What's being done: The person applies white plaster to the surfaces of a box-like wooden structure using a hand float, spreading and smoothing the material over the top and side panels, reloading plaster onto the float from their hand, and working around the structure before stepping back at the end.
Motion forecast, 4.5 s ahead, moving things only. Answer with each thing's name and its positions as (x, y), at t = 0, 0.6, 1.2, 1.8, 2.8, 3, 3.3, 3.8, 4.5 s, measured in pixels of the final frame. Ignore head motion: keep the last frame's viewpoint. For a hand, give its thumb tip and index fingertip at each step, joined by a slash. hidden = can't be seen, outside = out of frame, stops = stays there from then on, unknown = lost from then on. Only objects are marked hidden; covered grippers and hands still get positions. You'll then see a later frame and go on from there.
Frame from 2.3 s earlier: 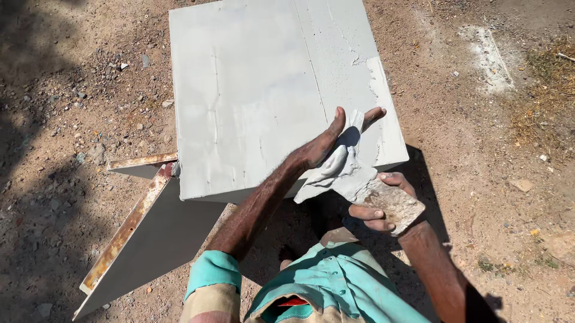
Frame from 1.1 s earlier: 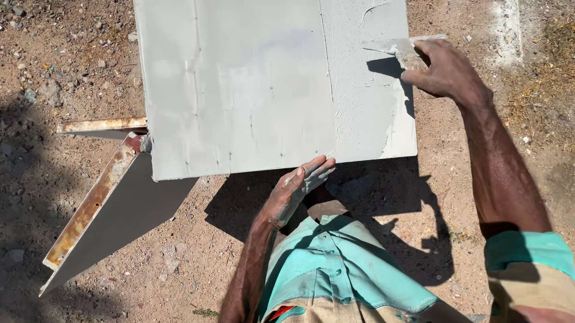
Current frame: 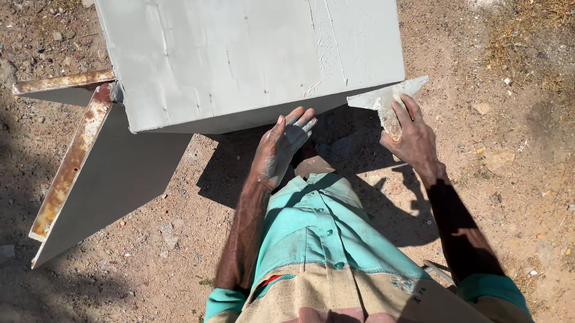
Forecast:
plaster-coated hand float (wide scraper): (388, 100) (358, 120) outside outside (324, 36) (331, 70) (340, 117) (387, 124) (383, 47)
lump of white plaster: (283, 160) (350, 99) (255, 132) (249, 174) (239, 165) (229, 180) (243, 183) (319, 133) (257, 85)
left hand: (279, 119)/(300, 110) (313, 71)/(355, 58) (214, 100)/(245, 78) (203, 156)/(228, 132) (195, 140)/(229, 113) (184, 153)/(220, 124) (212, 153)/(241, 130) (292, 95)/(331, 83) (200, 68)/(244, 20)
right hand: (384, 136)/(397, 102) (353, 160)/(362, 123) outside outside unknown

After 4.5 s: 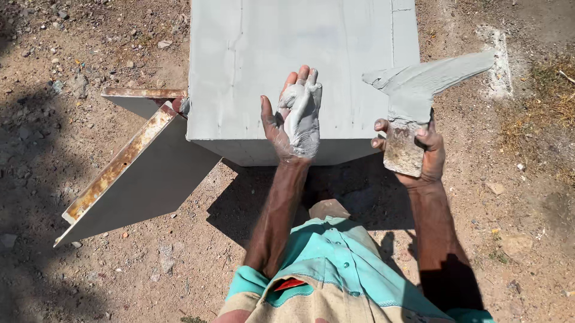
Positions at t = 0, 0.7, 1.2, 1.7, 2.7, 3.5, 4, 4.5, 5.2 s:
plaster-coated hand float (wide scraper): (411, 103) outside (360, 17) (359, 70) (343, 164) hidden hidden (399, 34) (440, 188)
lump of white plaster: (302, 118) (276, 154) (270, 180) (264, 170) (331, 127) (270, 174) (270, 170) (272, 150) (333, 178)
left hand: (262, 97)/(302, 69) (238, 137)/(271, 119) (231, 168)/(259, 149) (228, 154)/(262, 137) (298, 117)/(328, 97) (234, 156)/(259, 143) (236, 152)/(260, 143) (239, 128)/(268, 117) (321, 146)/(356, 150)
right hand: (407, 142)/(399, 108) outside unknown

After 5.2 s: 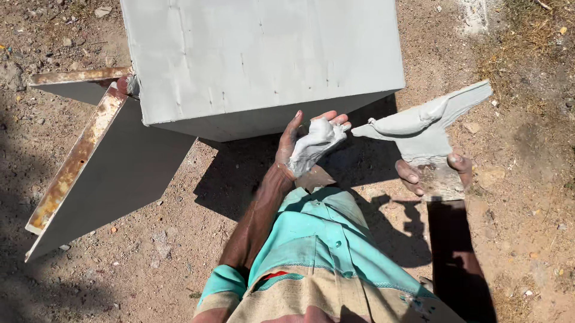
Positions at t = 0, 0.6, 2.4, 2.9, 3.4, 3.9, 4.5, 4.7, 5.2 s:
plaster-coated hand float (wide scraper): (424, 139) (350, 167) hidden hidden (370, 59) (417, 153) (297, 168) (286, 142) (237, 222)
lump of white plaster: (314, 144) (308, 131) (247, 177) (249, 179) (246, 163) (297, 167) (233, 162) (219, 172) (211, 232)
left hand: (297, 111)/(335, 110) (266, 114)/(306, 87) (208, 168)/(238, 152) (211, 172)/(241, 155) (207, 147)/(246, 128) (272, 138)/(312, 134) (183, 162)/(221, 117) (165, 171)/(210, 125) (141, 223)/(165, 166)
right hand: (455, 156)/(411, 142) (352, 192)/(349, 158) unknown

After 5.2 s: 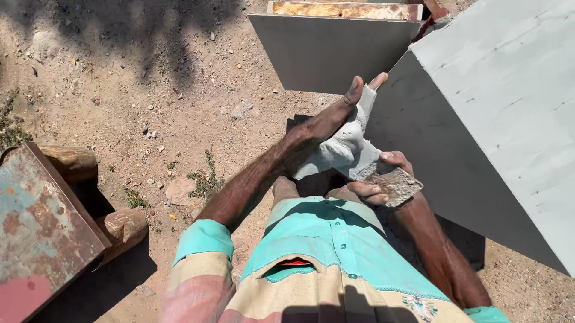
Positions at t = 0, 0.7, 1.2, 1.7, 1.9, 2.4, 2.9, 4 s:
plaster-coated hand float (wide scraper): (364, 164) (186, 113) outside outside outside outside outside outside
lump of white plaster: (341, 145) (173, 93) outside outside outside outside outside outside
left hand: (346, 85)/(377, 83) (85, 56)/(113, 11) outside outside outside outside outside outside
right hand: (379, 153)/(345, 148) (213, 98)/(174, 112) outside outside outside outside outside outside

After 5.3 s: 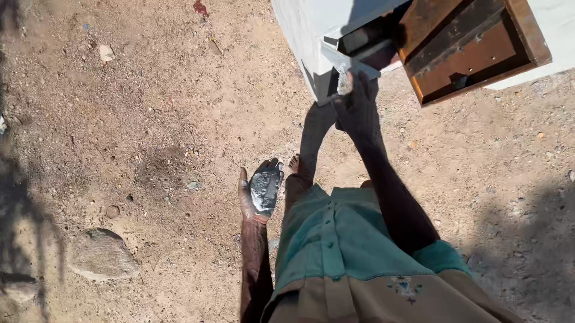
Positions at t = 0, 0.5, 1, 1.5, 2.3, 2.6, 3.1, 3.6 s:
plaster-coated hand float (wide scraper): (348, 68) (341, 63) (433, 19) outside (351, 129) (362, 153) (343, 194) (345, 290)
lump of white plaster: (263, 190) (227, 145) (242, 143) (274, 110) (310, 101) (282, 101) (336, 152) (334, 248)
left hand: (240, 167)/(266, 158) (209, 118)/(241, 118) (229, 110)/(258, 116) (258, 72)/(291, 78) (308, 50)/(353, 80) (272, 61)/(312, 71) (328, 116)/(366, 129) (363, 219)/(373, 273)
right hand: (335, 96)/(351, 68) (326, 87)/(346, 65) (413, 40)/(428, 25) outside (386, 131)/(353, 130) (357, 158)/(366, 140) (327, 217)/(342, 197) (353, 312)/(348, 283)

